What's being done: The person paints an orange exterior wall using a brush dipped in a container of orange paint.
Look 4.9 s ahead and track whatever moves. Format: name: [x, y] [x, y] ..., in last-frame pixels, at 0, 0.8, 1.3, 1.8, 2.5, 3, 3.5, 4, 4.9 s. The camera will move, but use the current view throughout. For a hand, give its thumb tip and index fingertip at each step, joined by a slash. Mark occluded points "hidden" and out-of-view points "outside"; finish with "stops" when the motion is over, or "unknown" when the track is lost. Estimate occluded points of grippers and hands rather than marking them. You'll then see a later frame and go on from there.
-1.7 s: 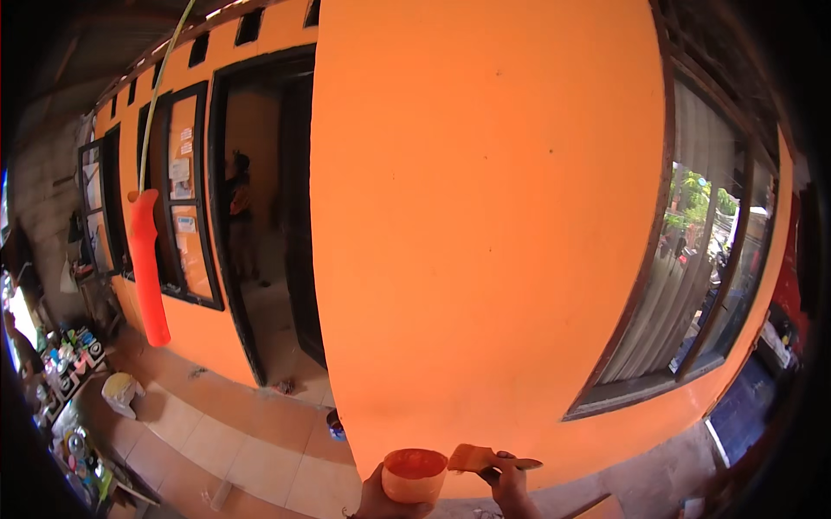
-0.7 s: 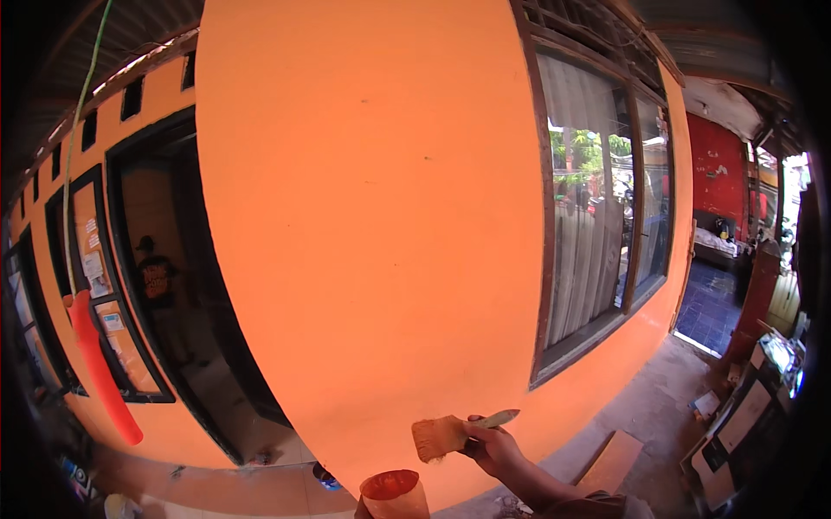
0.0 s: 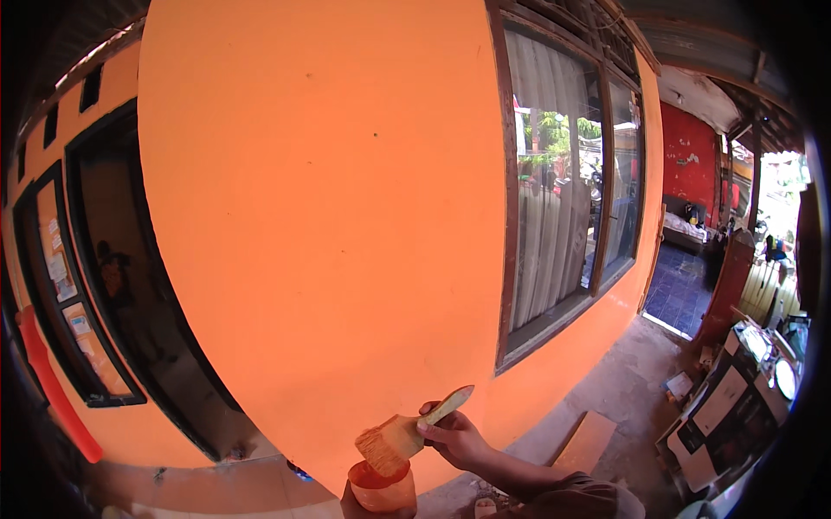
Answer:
orange plastic paint cup: [382, 489] [383, 489] [374, 494] [369, 486] [371, 485] [359, 483] [333, 474] [328, 467] [301, 454]
wide wooden-handled paintbrush: [413, 431] [401, 445] [381, 478] [387, 468] [367, 443] [347, 437] [352, 457] [334, 405] [156, 42]
left hand: [403, 504]/[370, 469] [409, 502]/[357, 469] [407, 504]/[335, 473] [398, 496]/[340, 468] [394, 502]/[348, 466] [382, 501]/[336, 461] [366, 499]/[320, 453] [354, 489]/[309, 452] [326, 468]/[292, 443]
right hand: [421, 420]/[422, 409] [407, 455]/[394, 428] [381, 479]/[364, 480] [391, 478]/[365, 469] [367, 461]/[356, 443] [348, 443]/[338, 422] [349, 466]/[334, 453] [339, 388]/[338, 385] [153, 43]/[139, 42]

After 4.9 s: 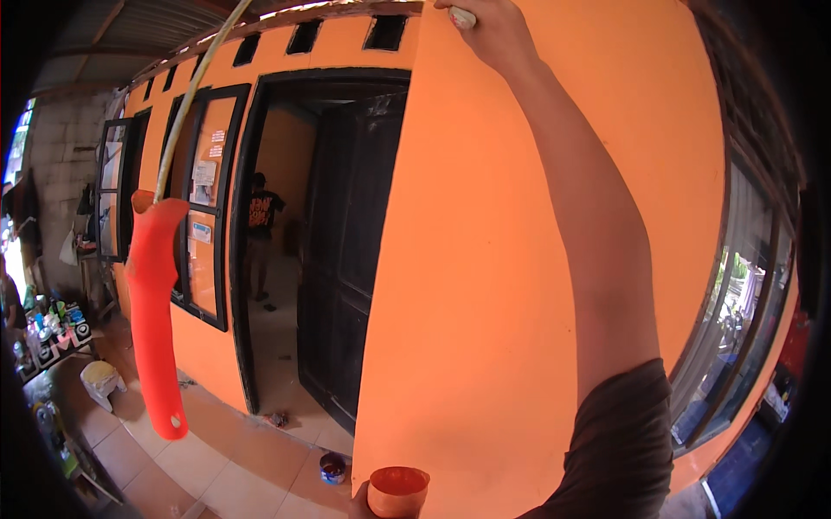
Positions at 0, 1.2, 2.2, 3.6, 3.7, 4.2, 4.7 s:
orange plastic paint cup: [397, 492] [358, 496] [338, 505] outside outside outside outside
wide wooden-handled paintbrush: [461, 16] [431, 172] [396, 301] [370, 427] [369, 445] [392, 374] [382, 369]
left hand: [416, 516]/[394, 477] [373, 518]/[358, 484] outside/[333, 489] outside/[318, 509] outside/[314, 510] outside/[324, 509] outside/[321, 517]
right hand: [456, 13]/[440, 3] [433, 197]/[420, 180] [391, 311]/[389, 308] [367, 437]/[367, 429] [360, 448]/[363, 443] [388, 382]/[385, 379] [384, 382]/[377, 384]

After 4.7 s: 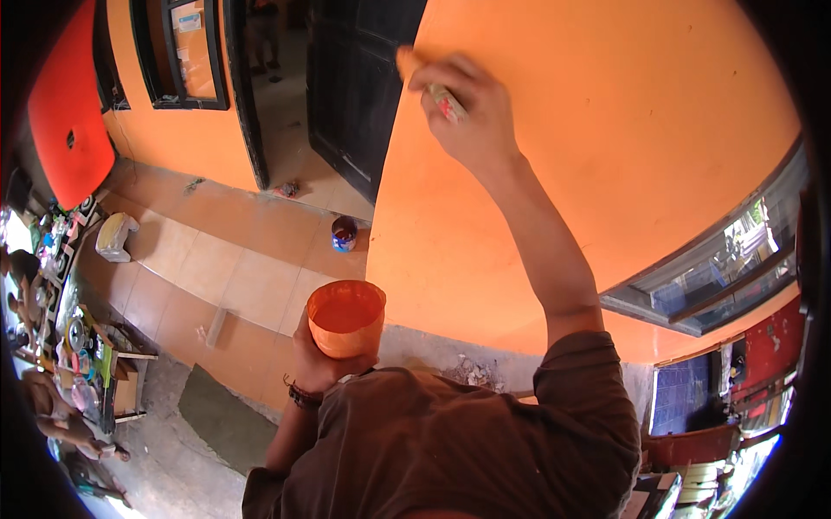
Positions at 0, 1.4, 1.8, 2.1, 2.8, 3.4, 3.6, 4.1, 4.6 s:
orange plastic paint cup: [345, 318] [384, 297] [439, 305] [472, 317] [525, 360] [537, 368] [540, 366] [522, 339] [499, 320]
wide wooden-handled paintbrush: [431, 86] [493, 253] [521, 258] [558, 286] [598, 349] [604, 355] [595, 357] [591, 345] [566, 325]
left hand: [377, 357]/[342, 296] [405, 335]/[378, 272] [453, 341]/[435, 273] [478, 351]/[460, 287] [531, 378]/[514, 325] [543, 387]/[529, 335] [546, 382]/[534, 336] [532, 365]/[517, 304] [512, 358]/[495, 286]
right hand: [432, 103]/[423, 104] [488, 248]/[498, 239] [523, 255]/[543, 239] [556, 290]/[570, 266] [578, 366]/[587, 355] [584, 370]/[593, 361] [577, 373]/[584, 364] [572, 347]/[582, 340] [539, 320]/[557, 313]

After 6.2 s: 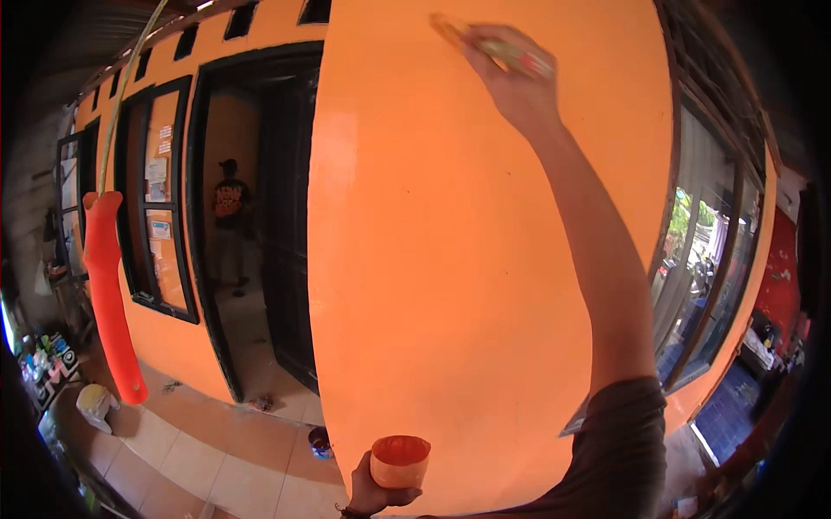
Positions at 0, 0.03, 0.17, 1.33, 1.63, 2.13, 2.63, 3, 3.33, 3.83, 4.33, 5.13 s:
orange plastic paint cup: [400, 462] [399, 461] [392, 459] [341, 465] [340, 475] [333, 474] [327, 477] [325, 486] [326, 486] [320, 494] [314, 500] [317, 504]
wide wooden-handled paintbrush: [486, 44] [466, 30] [412, 26] [406, 27] [385, 283] [375, 264] [367, 247] [389, 164] [396, 135] [367, 342] [362, 416] [366, 438]
left hand: [418, 488]/[393, 449] [418, 488]/[391, 449] [413, 485]/[388, 447] [363, 483]/[338, 451] [363, 498]/[334, 460] [357, 490]/[328, 459] [355, 498]/[318, 462] [354, 509]/[318, 472] [355, 505]/[318, 470] [349, 518]/[313, 480] outside/[307, 485] outside/[313, 489]
right hand: [472, 66]/[477, 55] [452, 42]/[455, 27] [417, 37]/[406, 30] [409, 40]/[393, 23] [389, 276]/[376, 266] outside [366, 262]/[359, 255] [384, 179]/[380, 175] [392, 103]/[382, 102] [359, 353]/[356, 351] [357, 415]/[357, 414] [359, 442]/[354, 441]

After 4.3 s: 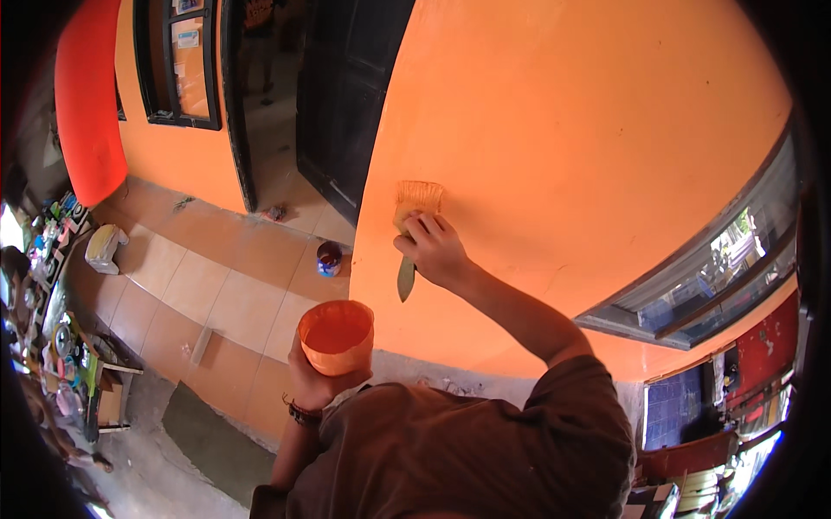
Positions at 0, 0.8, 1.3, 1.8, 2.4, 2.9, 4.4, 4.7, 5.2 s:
orange plastic paint cup: [336, 336] [339, 341] [331, 350] [323, 352] [319, 353] [313, 355] [463, 348] [488, 366] [521, 384]
wide wooden-handled paintbrush: [414, 234] [405, 261] [401, 274] [402, 267] [390, 268] [374, 230] [547, 311] [559, 335] [594, 360]
left hand: [370, 369]/[331, 315] [370, 377]/[337, 321] [364, 382]/[335, 336] [355, 383]/[324, 337] [351, 382]/[325, 342] [349, 385]/[320, 344] [474, 381]/[459, 322] [499, 391]/[482, 336] [524, 399]/[511, 354]
right hand: [408, 231]/[409, 229] [396, 265]/[392, 262] [392, 278]/[390, 279] [392, 269]/[392, 270] [383, 271]/[383, 271] [373, 231]/[364, 235] [549, 308]/[565, 296] [557, 339]/[568, 323] [572, 382]/[576, 367]

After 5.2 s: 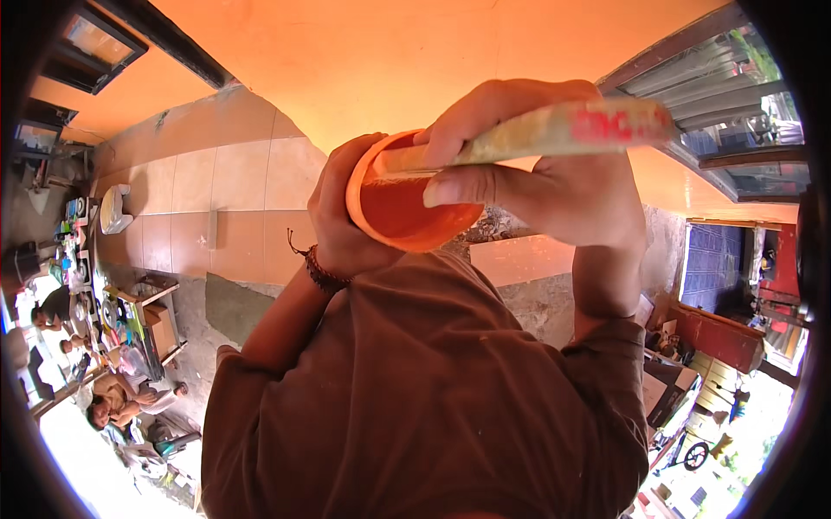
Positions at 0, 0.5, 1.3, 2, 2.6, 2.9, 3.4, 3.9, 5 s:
orange plastic paint cup: [413, 192] [358, 170] [245, 149] [244, 117] [254, 129] [246, 128] [298, 91] [267, 86] [247, 58]
wide wooden-handled paintbrush: [506, 140] [379, 139] [215, 147] [238, 116] [218, 59] [267, 14] hidden hidden hidden
left hand: [430, 218]/[378, 141] [384, 190]/[321, 119] [265, 196]/[231, 110] [269, 166]/[238, 80] [270, 169]/[234, 92] [263, 171]/[240, 90] [307, 131]/[297, 64] [292, 115]/[264, 71] [260, 75]/[248, 46]
right hand: [441, 191]/[442, 155] [336, 168]/[327, 141] [218, 164]/[184, 137] [243, 129]/[199, 107] [202, 71]/[217, 42] outside unknown

